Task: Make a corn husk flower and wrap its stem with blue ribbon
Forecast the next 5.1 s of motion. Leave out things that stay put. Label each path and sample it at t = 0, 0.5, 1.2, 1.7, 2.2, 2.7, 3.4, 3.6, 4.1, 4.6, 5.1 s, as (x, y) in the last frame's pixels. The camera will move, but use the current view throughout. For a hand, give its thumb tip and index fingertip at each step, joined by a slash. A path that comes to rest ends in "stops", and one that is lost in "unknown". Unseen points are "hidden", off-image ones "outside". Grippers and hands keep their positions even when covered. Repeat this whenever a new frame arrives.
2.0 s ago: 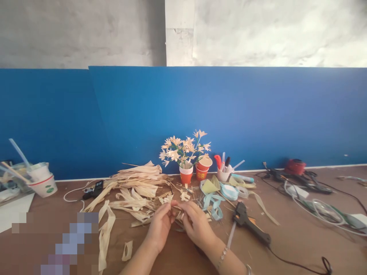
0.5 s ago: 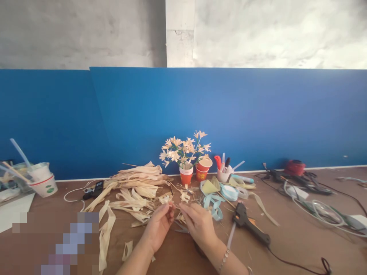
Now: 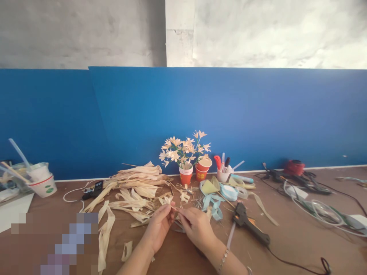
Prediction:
left hand: (171, 206)/(174, 204) (173, 207)/(175, 206) (176, 209)/(179, 208) (178, 211)/(181, 211) (178, 210)/(180, 209) (172, 205)/(175, 209) (172, 205)/(174, 208) (172, 206)/(176, 207) (173, 206)/(177, 206) (178, 208)/(179, 213) (175, 207)/(175, 211)

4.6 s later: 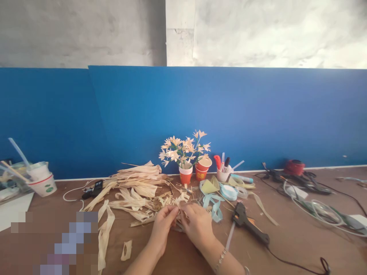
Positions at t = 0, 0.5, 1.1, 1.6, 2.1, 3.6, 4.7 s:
left hand: (178, 208)/(179, 212) (175, 206)/(175, 211) (171, 204)/(170, 206) (171, 205)/(170, 206) (172, 206)/(171, 206) (173, 206)/(172, 207) (174, 207)/(174, 209)
right hand: (184, 210)/(183, 216) (181, 215)/(180, 216) (183, 213)/(181, 219) (182, 214)/(181, 220) (182, 214)/(181, 220) (181, 216)/(177, 219) (180, 216)/(177, 221)

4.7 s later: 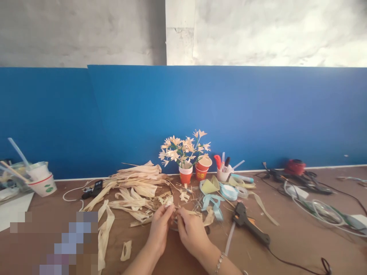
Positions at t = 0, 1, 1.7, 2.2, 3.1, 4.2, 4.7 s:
left hand: (174, 207)/(174, 209) (173, 207)/(170, 198) (172, 206)/(170, 202) (171, 206)/(171, 204) stops

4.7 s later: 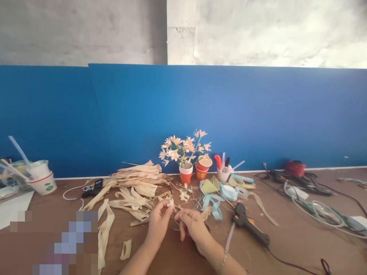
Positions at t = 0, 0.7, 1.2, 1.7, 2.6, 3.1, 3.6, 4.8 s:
thin corn husk flower stem: (174, 209) (175, 206) (175, 208) (175, 207) (181, 211) (183, 214) stops
left hand: (173, 206)/(173, 205) (173, 205)/(168, 196) (173, 206)/(176, 206) (171, 203)/(172, 203) (183, 213)/(183, 213) (186, 221)/(185, 222) (187, 224)/(188, 224) (180, 211)/(178, 212)
right hand: (179, 213)/(175, 220) (179, 209)/(176, 216) (176, 210)/(173, 218) (175, 212)/(177, 221) (182, 208)/(185, 213) (183, 208)/(186, 214) (183, 212)/(187, 216) (246, 217)/(240, 213)

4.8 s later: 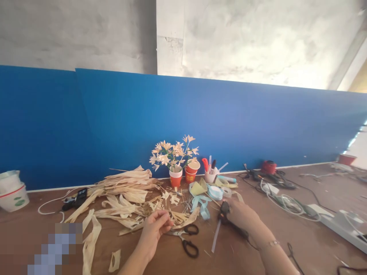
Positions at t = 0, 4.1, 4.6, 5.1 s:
black hot glue gun: (229, 217) hidden hidden (199, 197)

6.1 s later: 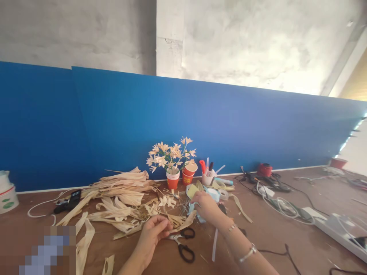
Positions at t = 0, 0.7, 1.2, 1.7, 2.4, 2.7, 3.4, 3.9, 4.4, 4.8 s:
thin corn husk flower stem: (168, 219) (168, 220) (167, 217) (164, 215) stops
light blue ribbon strip: (196, 209) (196, 211) (188, 213) (183, 218) (176, 226) (172, 231) (173, 240) (173, 241) (173, 241) (171, 238)
spool of light blue ribbon: (213, 194) (213, 194) (213, 194) (213, 194) (213, 194) (213, 194) (213, 194) (209, 196) (205, 198) (202, 200)
left hand: (170, 220)/(168, 224) (170, 220)/(168, 223) (168, 218)/(167, 221) (165, 214)/(163, 218) (166, 217)/(164, 221) (163, 215)/(161, 219) (163, 214)/(161, 217) stops
right hand: (201, 206)/(193, 206) (193, 191)/(193, 196) (182, 201)/(185, 207) (180, 208)/(186, 214) (170, 217)/(172, 226) (189, 208)/(185, 207) (195, 199)/(191, 200) (204, 194)/(197, 193) (190, 191)/(189, 191) (172, 215)/(171, 220)

